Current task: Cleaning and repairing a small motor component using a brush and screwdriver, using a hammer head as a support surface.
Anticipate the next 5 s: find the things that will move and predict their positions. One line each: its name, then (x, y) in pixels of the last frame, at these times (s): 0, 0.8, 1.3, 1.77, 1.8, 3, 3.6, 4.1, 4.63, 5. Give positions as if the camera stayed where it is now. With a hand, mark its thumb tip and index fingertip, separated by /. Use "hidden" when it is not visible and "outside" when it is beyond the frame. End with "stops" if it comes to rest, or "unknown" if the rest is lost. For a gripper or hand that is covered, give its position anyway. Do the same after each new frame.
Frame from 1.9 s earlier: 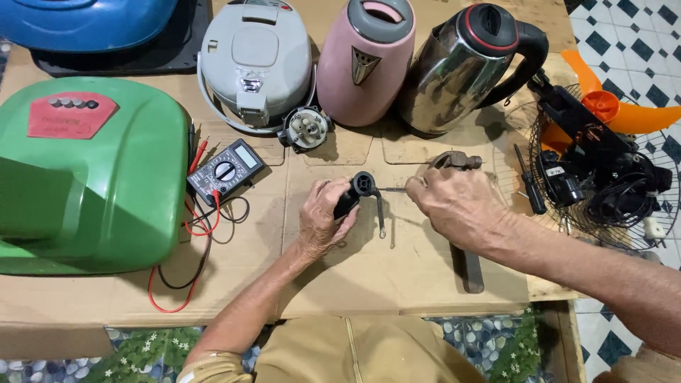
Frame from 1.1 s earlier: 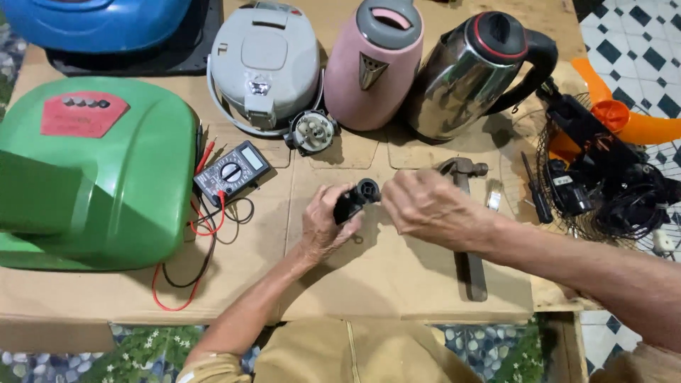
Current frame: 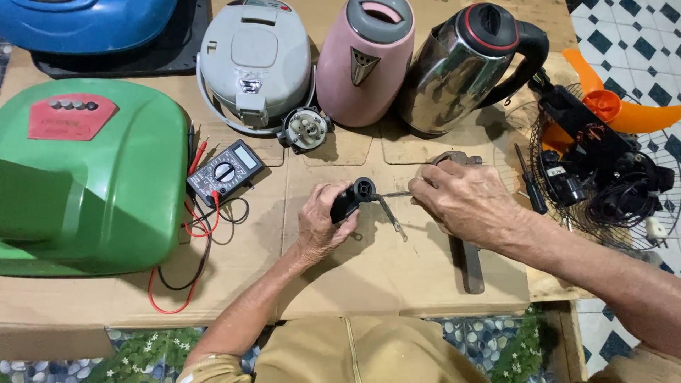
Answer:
black plastic motor gearbox housing: (351, 199) (355, 200) (353, 200) (353, 198) (353, 198) (357, 200) (372, 184) (373, 184) (374, 187) (377, 192)
screwdriver with silver shaft: (408, 194) (413, 196) (412, 187) (409, 195) (409, 195) (402, 196) (428, 180) (429, 184) (421, 188) (426, 194)
small metal link arm: (389, 213) (392, 213) (391, 212) (391, 212) (391, 212) (392, 214) (406, 195) (407, 199) stops
left hand: (358, 207)/(348, 184) (360, 208)/(353, 186) (358, 207)/(350, 185) (359, 207)/(352, 185) (359, 207)/(352, 185) (363, 207)/(358, 189) (377, 191)/(376, 172) (373, 192)/(373, 174) (378, 194)/(376, 176) (376, 199)/(377, 182)
right hand: (418, 197)/(427, 195) (415, 195)/(430, 199) (417, 187)/(433, 193) (413, 197)/(426, 200) (413, 197)/(426, 200) (414, 199)/(424, 200) (434, 181)/(437, 182) (436, 191)/(445, 194) (439, 188)/(443, 185) (431, 198)/(437, 203)

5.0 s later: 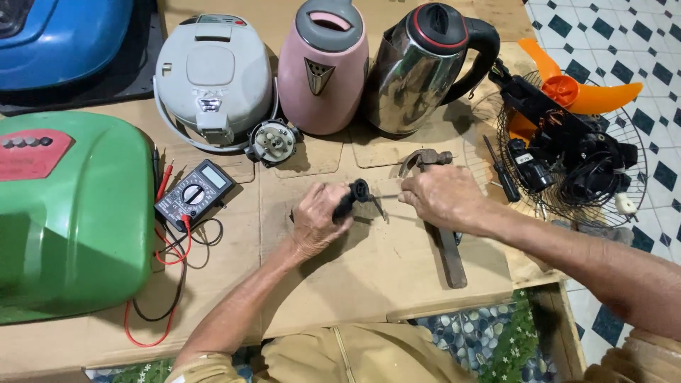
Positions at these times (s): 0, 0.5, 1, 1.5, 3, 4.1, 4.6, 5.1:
black plastic motor gearbox housing: (348, 199) (348, 200) (342, 197) (332, 197) (330, 193) (335, 196) (336, 196) (338, 181)
screwdriver with silver shaft: (397, 196) (400, 197) (391, 193) (388, 195) (380, 194) (402, 202) (403, 204) (395, 189)
small metal link arm: (379, 207) (378, 208) (374, 202) (361, 199) (365, 202) (376, 205) (374, 202) (372, 197)
left hand: (348, 206)/(347, 190) (349, 206)/(352, 188) (349, 203)/(346, 179) (336, 203)/(332, 185) (341, 198)/(322, 181) (344, 205)/(331, 182) (344, 203)/(331, 182) (343, 187)/(332, 168)
right hand: (401, 200)/(409, 204) (409, 204)/(409, 205) (409, 200)/(400, 190) (395, 200)/(398, 206) (384, 196)/(391, 191) (405, 206)/(398, 195) (407, 207)/(399, 197) (402, 192)/(407, 195)

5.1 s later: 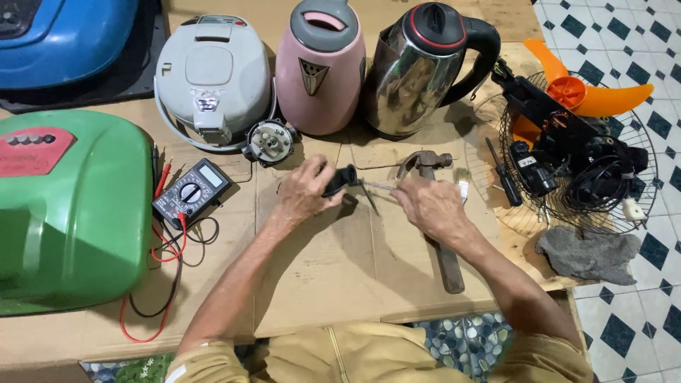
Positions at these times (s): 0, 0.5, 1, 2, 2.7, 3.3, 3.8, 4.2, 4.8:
right hand: (399, 193)/(404, 196) (392, 200)/(400, 195) (394, 192)/(406, 197) (396, 197)/(404, 189) (398, 190)/(398, 183) (399, 196)/(406, 183) (401, 182)/(409, 189) (397, 192)/(406, 195) (390, 194)/(391, 184)

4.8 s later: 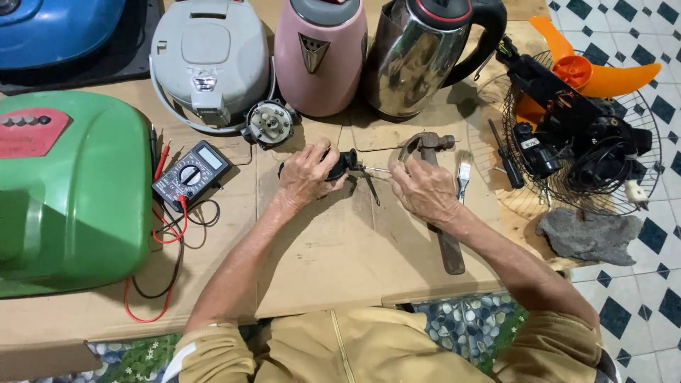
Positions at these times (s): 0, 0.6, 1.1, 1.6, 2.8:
screwdriver with silver shaft: (388, 170) (392, 171) (399, 171) (395, 178) (400, 199)
left hand: (344, 172)/(333, 150) (343, 170)/(333, 151) (346, 171)/(333, 150) (345, 173)/(334, 152) (332, 181)/(322, 165)
right hand: (390, 176)/(391, 166) (396, 172)/(406, 169) (402, 175)/(407, 168) (397, 184)/(398, 178) (400, 208)/(407, 194)

